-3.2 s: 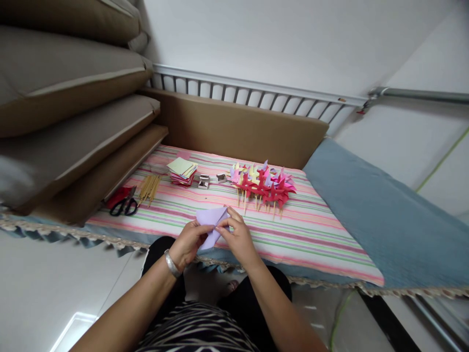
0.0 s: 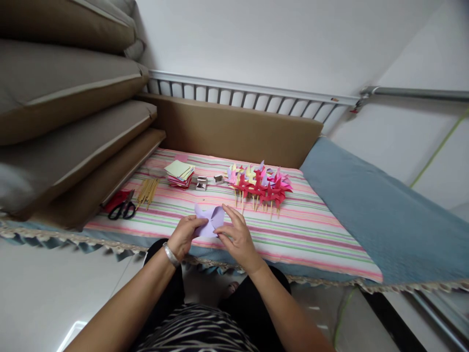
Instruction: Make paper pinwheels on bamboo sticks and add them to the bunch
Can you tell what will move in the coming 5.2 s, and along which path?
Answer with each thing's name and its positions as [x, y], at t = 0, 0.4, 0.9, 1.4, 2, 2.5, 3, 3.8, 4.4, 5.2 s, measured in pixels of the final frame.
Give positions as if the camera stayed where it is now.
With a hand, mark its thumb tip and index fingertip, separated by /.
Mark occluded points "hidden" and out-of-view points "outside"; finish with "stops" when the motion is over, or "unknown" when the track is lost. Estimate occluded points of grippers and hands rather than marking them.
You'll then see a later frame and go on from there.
lavender paper pinwheel: [210, 220] [212, 222] [212, 223] [212, 224] [215, 228] [219, 224] [219, 202] [202, 185] [203, 187] [209, 191]
left hand: [210, 220]/[206, 223] [213, 223]/[211, 224] [213, 223]/[213, 223] [215, 225]/[216, 225] [217, 232]/[214, 231] [217, 226]/[214, 212] [220, 201]/[219, 200] [202, 183]/[201, 184] [203, 184]/[202, 185] [210, 188]/[211, 188]
right hand: [220, 232]/[214, 232] [216, 227]/[214, 228] [215, 225]/[215, 227] [217, 226]/[216, 226] [220, 228]/[215, 217] [220, 226]/[217, 214] [220, 201]/[221, 193] [214, 193]/[209, 186] [212, 192]/[209, 190] [211, 192]/[210, 193]

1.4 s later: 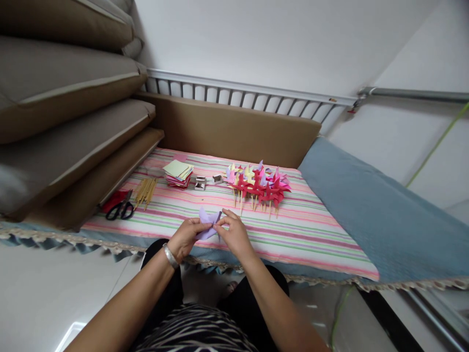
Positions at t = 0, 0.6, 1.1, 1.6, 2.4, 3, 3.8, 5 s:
lavender paper pinwheel: [210, 224] [213, 228] [217, 224] [217, 202] [201, 185] [201, 187] [207, 190] [192, 175]
left hand: [214, 225]/[214, 226] [215, 232]/[213, 231] [215, 226]/[212, 212] [218, 201]/[218, 200] [201, 183]/[200, 183] [202, 184]/[201, 185] [209, 188]/[209, 187] [194, 174]/[193, 174]
right hand: [216, 226]/[215, 226] [218, 228]/[213, 217] [219, 226]/[215, 214] [218, 201]/[219, 193] [212, 193]/[207, 186] [211, 192]/[207, 190] [210, 192]/[209, 193] [218, 187]/[217, 188]

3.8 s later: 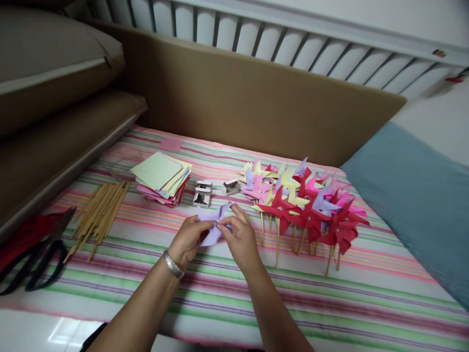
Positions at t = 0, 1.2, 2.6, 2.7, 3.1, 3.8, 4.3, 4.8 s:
lavender paper pinwheel: [215, 223] [184, 195] [180, 200] [181, 200] [190, 203] [199, 207] [223, 217] [224, 218]
left hand: [220, 222]/[220, 217] [189, 196]/[186, 191] [184, 200]/[180, 200] [185, 201]/[181, 201] [193, 203]/[189, 202] [204, 207]/[200, 206] [226, 218]/[224, 216] [226, 218]/[226, 215]
right hand: [220, 225]/[218, 226] [236, 216]/[233, 216] [228, 227]/[224, 229] [227, 225]/[223, 229] [225, 227]/[221, 231] [236, 225]/[232, 226] [231, 223]/[225, 225] [231, 222]/[228, 223]

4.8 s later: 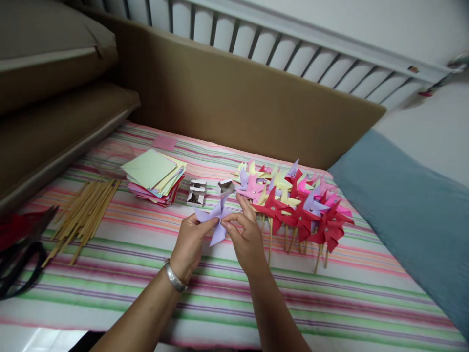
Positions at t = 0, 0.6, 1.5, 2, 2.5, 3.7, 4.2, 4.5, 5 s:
lavender paper pinwheel: [218, 218] [218, 219] [220, 225] [221, 225] [221, 225] [202, 237] [149, 247] [156, 244] [117, 192]
left hand: [221, 218]/[220, 215] [221, 218]/[220, 215] [226, 224]/[227, 218] [228, 224]/[228, 219] [228, 224]/[228, 219] [198, 242]/[199, 229] [133, 260]/[167, 236] [142, 245]/[162, 227] [122, 194]/[118, 184]

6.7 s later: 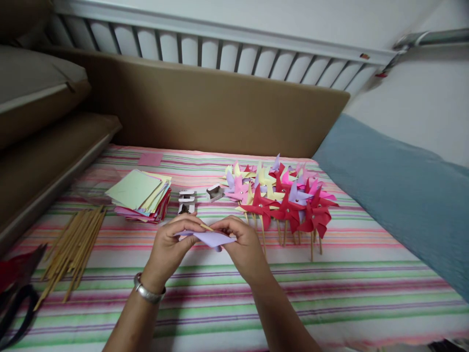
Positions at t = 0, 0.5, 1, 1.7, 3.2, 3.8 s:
lavender paper pinwheel: [210, 238] [212, 241] [210, 240] [210, 235] [191, 219] [305, 231]
bamboo stick: [207, 228] [211, 230] [210, 230] [205, 227] [206, 251] [312, 267]
left hand: [204, 233]/[207, 232] [207, 236]/[208, 235] [206, 234]/[207, 235] [206, 233]/[203, 235] [192, 224]/[185, 207] [182, 219]/[179, 204]
right hand: [214, 234]/[209, 230] [212, 231]/[210, 232] [211, 233]/[209, 232] [216, 232]/[207, 230] [215, 264]/[215, 265] [314, 279]/[309, 281]

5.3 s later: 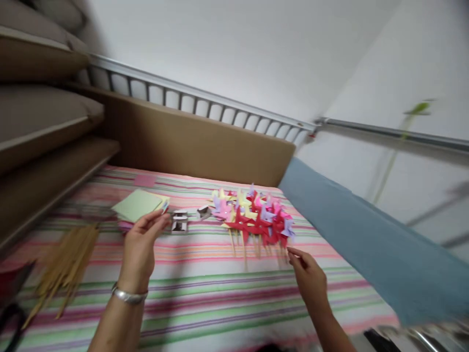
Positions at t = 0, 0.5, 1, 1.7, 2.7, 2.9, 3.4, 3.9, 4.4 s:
pale green paper square: [137, 205] [137, 205] [137, 205] [136, 205] [178, 224] [187, 230] [190, 232] [186, 236] [191, 245]
left hand: [164, 219]/[160, 213] [62, 229]/[42, 226] [57, 231]/[38, 227] [79, 225]/[65, 223] [164, 218]/[175, 214] [180, 228]/[184, 220] [186, 232]/[187, 226] [184, 233]/[185, 227] [190, 238]/[190, 237]

